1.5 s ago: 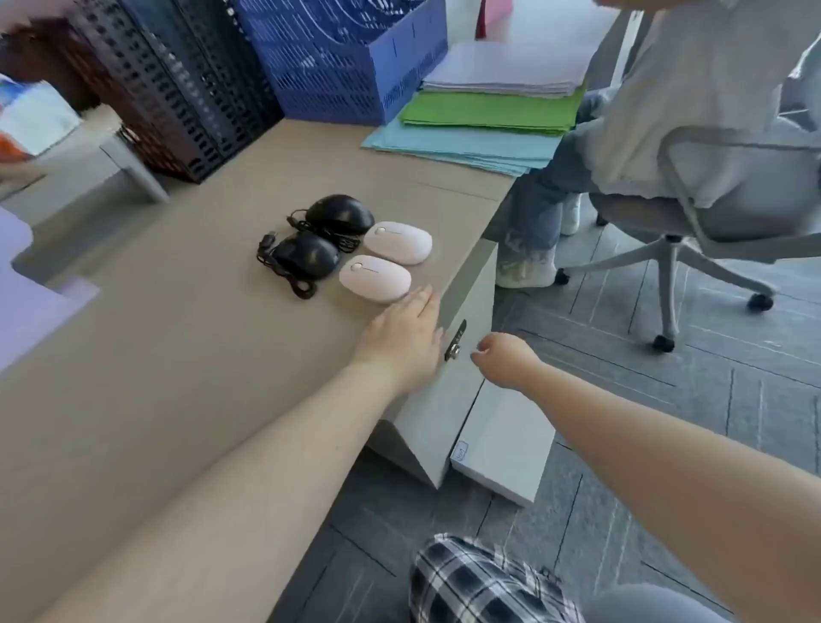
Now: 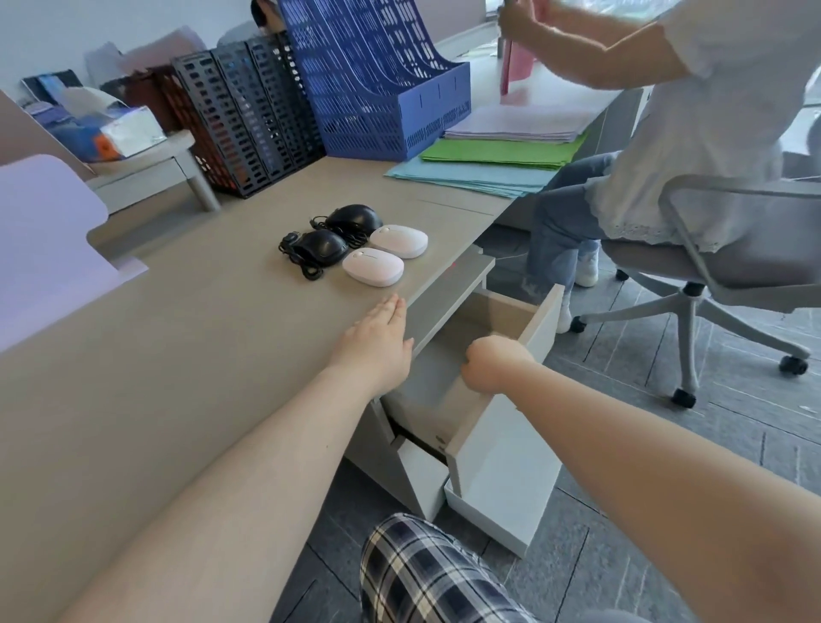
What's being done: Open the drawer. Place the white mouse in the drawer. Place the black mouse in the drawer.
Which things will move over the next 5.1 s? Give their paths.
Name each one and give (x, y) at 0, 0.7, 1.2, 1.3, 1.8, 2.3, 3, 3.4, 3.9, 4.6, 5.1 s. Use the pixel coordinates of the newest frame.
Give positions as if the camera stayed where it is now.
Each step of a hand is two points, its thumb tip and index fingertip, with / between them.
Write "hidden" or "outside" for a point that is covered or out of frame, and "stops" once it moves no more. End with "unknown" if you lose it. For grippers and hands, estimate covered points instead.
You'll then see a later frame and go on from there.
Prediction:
beige cabinet drawer: (468, 372) (532, 419) stops
white wireless mouse: (373, 266) (373, 266) (373, 266) (373, 266) (380, 264) (479, 289) (481, 386) (479, 385) (467, 389) stops
white wireless mouse: (399, 240) (399, 240) (399, 240) (399, 240) (395, 236) (521, 267) (491, 352) (484, 360) stops
left hand: (408, 333)/(399, 291) (411, 330)/(398, 317) (406, 288)/(354, 247) (411, 282)/(349, 241) (412, 270)/(348, 238) (511, 303)/(441, 257) (498, 393)/(444, 356) (508, 406)/(445, 360) (474, 318)/(462, 311) (359, 254)/(319, 220) (344, 250)/(321, 220)
right hand: (478, 368)/(483, 378) (582, 407)/(579, 408) (482, 296)/(487, 307) (460, 258)/(469, 262) (393, 242)/(406, 224) (520, 278)/(543, 251) (488, 367)/(499, 335) (488, 381)/(493, 343) (489, 307)/(496, 322) (373, 233)/(388, 202) (342, 235)/(344, 204)

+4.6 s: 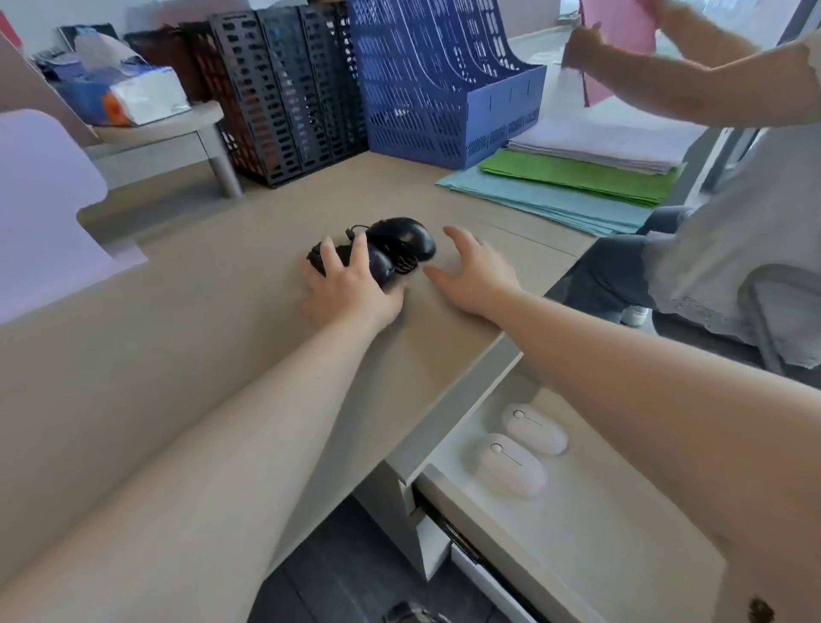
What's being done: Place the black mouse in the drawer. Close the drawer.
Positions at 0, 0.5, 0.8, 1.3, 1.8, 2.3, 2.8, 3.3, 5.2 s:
beige cabinet drawer: (590, 514) (590, 514) (590, 514) (590, 514) (590, 514) (590, 514) (590, 514) (590, 514) (482, 413)
black wired mouse: (359, 265) (358, 260) (376, 274) (521, 354) (607, 522) (581, 517) (599, 538) (639, 580) hidden
black wired mouse: (399, 240) (392, 238) (419, 252) (559, 309) (648, 476) (630, 491) (631, 499) (671, 528) hidden
left hand: (405, 284)/(360, 235) (385, 275)/(362, 234) (371, 292)/(379, 251) (504, 376)/(520, 330) (596, 534)/(602, 493) (597, 541)/(587, 497) (602, 552)/(586, 516) (627, 479)/(608, 455) (495, 324)/(466, 288)
right hand: (426, 262)/(447, 224) (385, 257)/(391, 217) (418, 268)/(422, 229) (562, 330)/(559, 284) (653, 491)/(639, 459) (640, 520)/(615, 464) (636, 516)/(613, 469) (745, 499)/(744, 449) (508, 401)/(514, 378)

